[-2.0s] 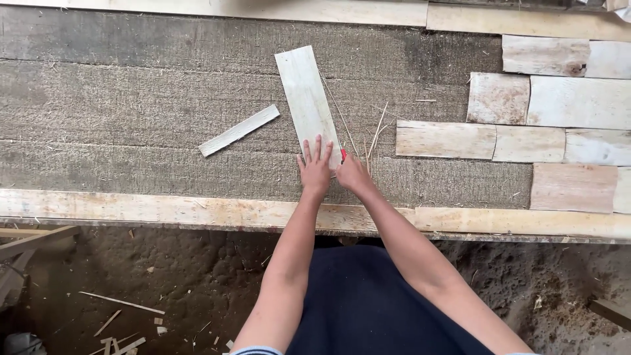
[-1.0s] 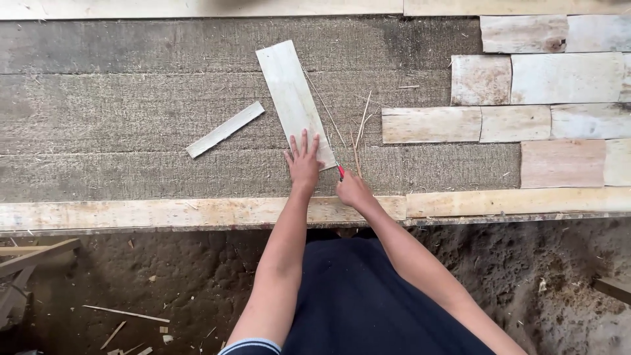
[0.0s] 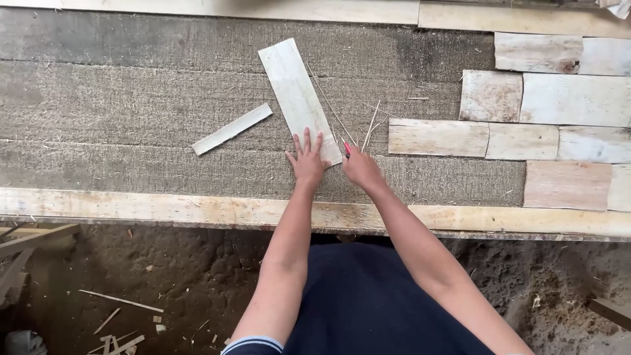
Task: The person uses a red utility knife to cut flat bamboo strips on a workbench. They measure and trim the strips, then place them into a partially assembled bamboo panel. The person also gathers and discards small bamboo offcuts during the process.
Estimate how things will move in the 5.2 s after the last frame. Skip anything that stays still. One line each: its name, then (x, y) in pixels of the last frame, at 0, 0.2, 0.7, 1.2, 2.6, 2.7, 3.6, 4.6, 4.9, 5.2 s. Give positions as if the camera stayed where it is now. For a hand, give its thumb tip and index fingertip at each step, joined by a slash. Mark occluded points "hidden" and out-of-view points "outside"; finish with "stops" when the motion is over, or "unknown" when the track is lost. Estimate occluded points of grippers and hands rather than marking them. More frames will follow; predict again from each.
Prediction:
red utility knife: (348, 150) (342, 151) (347, 164) (359, 184) (332, 159) (333, 163) (341, 170) (337, 174) (341, 189) (360, 178)
wide pale bamboo strip: (300, 104) (299, 103) (300, 103) (299, 105) (293, 104) (294, 105) (293, 105) (294, 105) (294, 107) (283, 109)
left hand: (328, 163)/(321, 133) (329, 163)/(321, 134) (329, 162)/(320, 132) (324, 164)/(317, 134) (323, 164)/(315, 137) (322, 164)/(314, 137) (320, 164)/(313, 136) (320, 164)/(314, 137) (320, 165)/(313, 137) (305, 168)/(277, 142)
right hand: (340, 162)/(349, 161) (337, 162)/(343, 159) (342, 177)/(350, 176) (349, 194)/(357, 194) (326, 171)/(334, 172) (328, 173)/(336, 175) (333, 181)/(341, 182) (329, 187)/(338, 188) (334, 197)/(341, 199) (351, 186)/(358, 191)

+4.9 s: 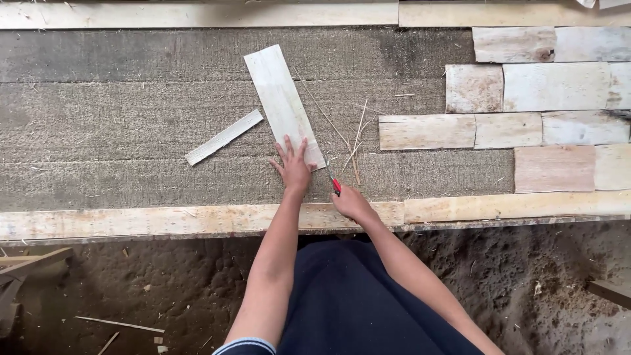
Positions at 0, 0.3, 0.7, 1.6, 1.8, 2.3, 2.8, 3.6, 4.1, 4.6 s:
red utility knife: (337, 187) (355, 176) (356, 178) (466, 146) (481, 141) (531, 104) (501, 57) (486, 34) (483, 36) (490, 37)
wide pale bamboo strip: (285, 110) (274, 113) (273, 114) (418, 134) (436, 130) (429, 100) (418, 62) (413, 39) (410, 42) (409, 45)
left hand: (314, 166)/(305, 139) (299, 170)/(270, 146) (289, 167)/(260, 147) (365, 173)/(362, 152) (370, 148)/(355, 133) (358, 116)/(347, 110) (374, 67)/(340, 45) (377, 58)/(347, 33) (370, 65)/(344, 38) (366, 71)/(343, 45)
right hand: (331, 196)/(338, 198) (346, 184)/(354, 189) (351, 184)/(355, 190) (447, 137)/(449, 137) (465, 132)/(467, 133) (518, 88)/(517, 89) (485, 64)/(487, 59) (478, 42)/(474, 39) (476, 45)/(473, 42) (480, 48)/(478, 43)

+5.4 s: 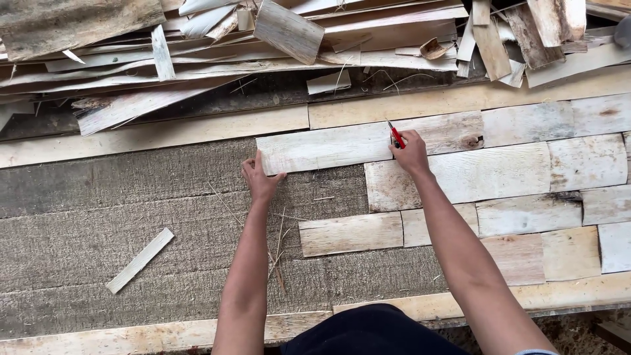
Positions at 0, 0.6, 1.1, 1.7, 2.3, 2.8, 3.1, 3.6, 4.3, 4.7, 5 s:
red utility knife: (398, 138) (400, 139) (403, 140) (397, 133) (399, 133) (402, 135) (404, 136) (396, 194) (381, 259) (391, 239) (403, 154)
left hand: (286, 176)/(259, 152) (286, 176)/(258, 152) (286, 175)/(258, 153) (287, 176)/(258, 154) (286, 177)/(259, 155) (286, 176)/(260, 154) (285, 179)/(259, 157) (301, 225)/(297, 213) (306, 286)/(308, 275) (278, 249)/(271, 235) (272, 198)/(254, 181)
right hand: (392, 148)/(394, 136) (393, 150)/(394, 137) (395, 151)/(394, 138) (388, 146)/(392, 133) (390, 148)/(393, 132) (393, 151)/(396, 133) (395, 151)/(398, 136) (383, 204)/(386, 197) (373, 271)/(373, 263) (379, 248)/(379, 248) (395, 161)/(396, 162)

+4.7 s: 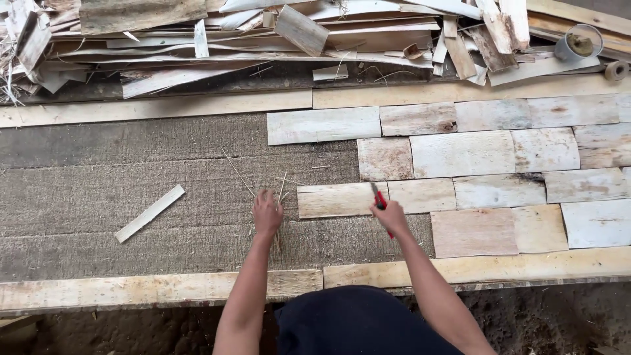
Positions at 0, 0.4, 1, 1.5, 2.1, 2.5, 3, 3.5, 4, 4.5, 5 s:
red utility knife: (381, 202) (392, 126) (388, 108) (389, 109) (390, 109) (386, 126) (333, 213) (257, 238) (186, 252) (188, 246) (153, 218)
bunch of thin bamboo slivers: (279, 202) (279, 202) (279, 202) (279, 202) (279, 202) (279, 202) (279, 202) (279, 202) (279, 202) (275, 215) (278, 215)
left hand: (279, 204)/(273, 191) (277, 160)/(264, 144) (287, 149)/(267, 123) (285, 146)/(268, 123) (285, 147)/(268, 124) (282, 157)/(273, 144) (289, 216)/(291, 217) (270, 243)/(267, 245) (196, 259)/(198, 259) (197, 253)/(199, 252) (149, 233)/(147, 212)
right hand: (370, 210)/(370, 212) (385, 132)/(386, 135) (382, 114)/(381, 116) (380, 117)/(380, 115) (381, 117)/(380, 114) (374, 130)/(375, 133) (330, 224)/(328, 215) (299, 201)/(295, 196) (290, 183)/(291, 181) (278, 205)/(278, 202) (272, 220)/(282, 216)

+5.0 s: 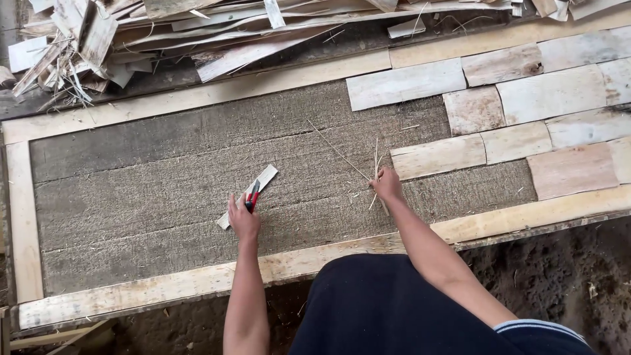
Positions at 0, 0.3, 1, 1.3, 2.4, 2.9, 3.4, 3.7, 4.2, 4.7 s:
red utility knife: (252, 199) (253, 200) (267, 202) (271, 202) (271, 202) (278, 202) (291, 201) (307, 200) (322, 195) (320, 196)
narrow pale bamboo strip: (247, 196) (251, 198) (266, 198) (271, 200) (272, 200) (278, 200) (291, 197) (307, 197) (323, 194) (323, 196)
bunch of thin bamboo slivers: (375, 179) (377, 182) (374, 166) (354, 155) (371, 149) (379, 154) (358, 159) (373, 152) (414, 114) (409, 112)
left hand: (252, 214)/(245, 194) (250, 212)/(241, 195) (262, 215)/(259, 199) (271, 214)/(266, 200) (273, 213)/(267, 199) (278, 213)/(272, 198) (288, 212)/(286, 196) (304, 212)/(303, 195) (318, 205)/(320, 191) (318, 206)/(319, 191)
right hand: (369, 185)/(378, 179) (377, 184)/(381, 180) (370, 171)/(372, 171) (354, 163)/(355, 161) (368, 151)/(367, 156) (370, 147)/(371, 158) (362, 182)/(363, 184) (370, 168)/(373, 171) (421, 127)/(419, 126) (416, 127)/(416, 126)

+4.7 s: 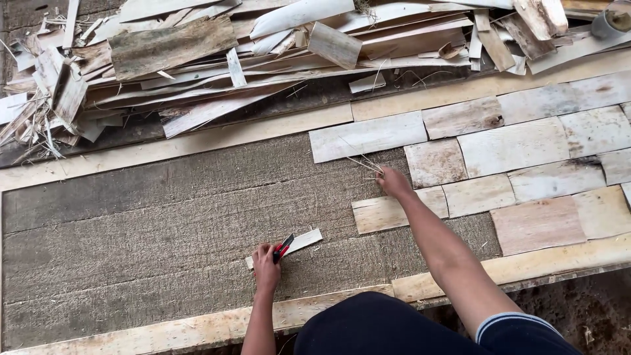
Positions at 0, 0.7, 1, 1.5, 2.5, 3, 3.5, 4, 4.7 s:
red utility knife: (282, 250) (281, 249) (279, 249) (280, 248) (325, 257) (342, 270) (343, 280) (434, 274) (496, 239)
narrow pale bamboo strip: (286, 248) (284, 248) (282, 247) (284, 246) (335, 236) (351, 258) (355, 267) (341, 251) (325, 242)
bunch of thin bamboo slivers: (371, 166) (365, 174) (355, 174) (365, 16) (372, 47) stops
left hand: (280, 261)/(280, 245) (280, 259)/(278, 245) (274, 257)/(277, 241) (278, 256)/(278, 240) (323, 266)/(322, 249) (336, 285)/(333, 267) (332, 293)/(333, 271) (334, 278)/(329, 256) (341, 263)/(322, 258)
right hand: (376, 182)/(376, 181) (355, 182)/(356, 189) (352, 155)/(347, 161) (357, 7)/(358, 31) (322, 269)/(328, 261) (332, 275)/(339, 280) (341, 283)/(347, 285) (428, 252)/(429, 263) (482, 242)/(491, 249)

